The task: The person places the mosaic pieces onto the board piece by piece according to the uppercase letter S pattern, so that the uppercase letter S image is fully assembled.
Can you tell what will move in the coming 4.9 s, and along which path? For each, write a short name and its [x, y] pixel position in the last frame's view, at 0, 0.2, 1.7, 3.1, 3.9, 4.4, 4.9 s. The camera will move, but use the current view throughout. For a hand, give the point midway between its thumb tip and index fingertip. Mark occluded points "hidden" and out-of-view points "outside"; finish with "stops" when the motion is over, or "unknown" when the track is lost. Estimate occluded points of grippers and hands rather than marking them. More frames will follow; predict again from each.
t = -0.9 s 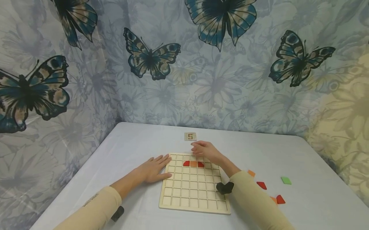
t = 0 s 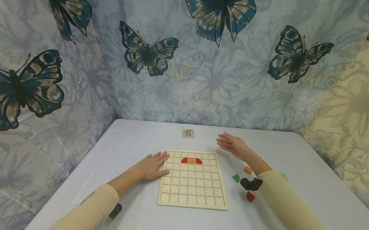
light green square tile: hidden [245, 181] [245, 181] [245, 181] [244, 180] [245, 179] [243, 173]
right hand: [227, 134] [235, 137] [257, 158] [250, 177] [247, 180] [246, 180] [247, 173]

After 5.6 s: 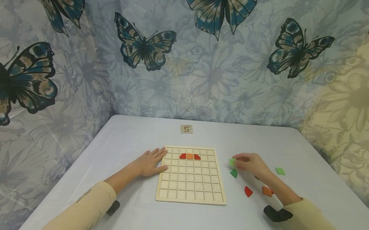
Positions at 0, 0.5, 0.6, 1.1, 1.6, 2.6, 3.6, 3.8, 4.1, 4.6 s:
light green square tile: [233, 162] [220, 160] [218, 159] [209, 159] [200, 160] [186, 161] [182, 162] stops
right hand: [238, 162] [226, 159] [224, 159] [216, 158] [206, 160] [191, 159] stops

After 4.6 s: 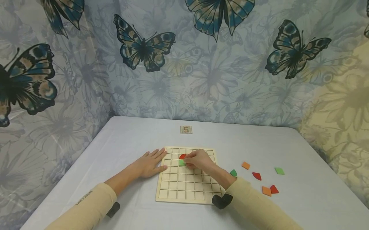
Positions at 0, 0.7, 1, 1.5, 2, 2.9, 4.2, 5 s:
right hand: [189, 160] [204, 150] [215, 147] [232, 146] [247, 150] [254, 164] [253, 180] [253, 188]

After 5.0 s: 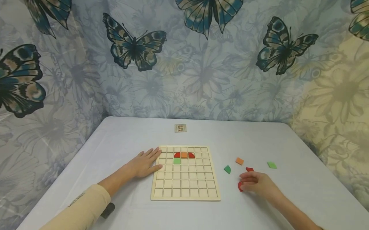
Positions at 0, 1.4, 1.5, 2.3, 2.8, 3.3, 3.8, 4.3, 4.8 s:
red quarter-circle tile: [240, 187] [240, 169] [239, 168] [225, 165] [211, 163] [197, 162] [185, 163] [180, 165] [178, 167]
right hand: [246, 183] [241, 170] [240, 169] [230, 168] [216, 165] [201, 164] [189, 166] [184, 166] [182, 167]

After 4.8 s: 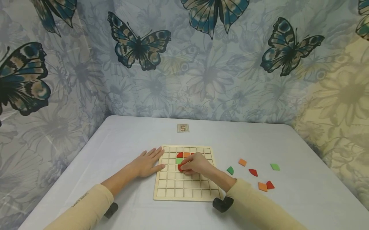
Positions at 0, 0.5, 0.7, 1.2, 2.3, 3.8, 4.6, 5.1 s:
right hand: [185, 167] [185, 167] [186, 167] [187, 167] [215, 148] [248, 153] [246, 161] [245, 161]

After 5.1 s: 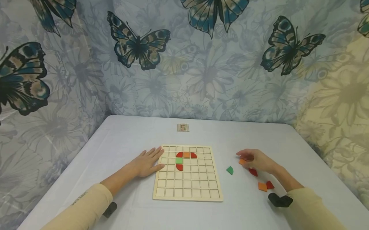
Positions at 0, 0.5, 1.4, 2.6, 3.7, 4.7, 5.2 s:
orange square tile: [243, 162] [243, 159] [229, 158] [198, 162] [187, 167] stops
right hand: [245, 161] [246, 159] [232, 156] [203, 161] [194, 166] [217, 150] [230, 151]

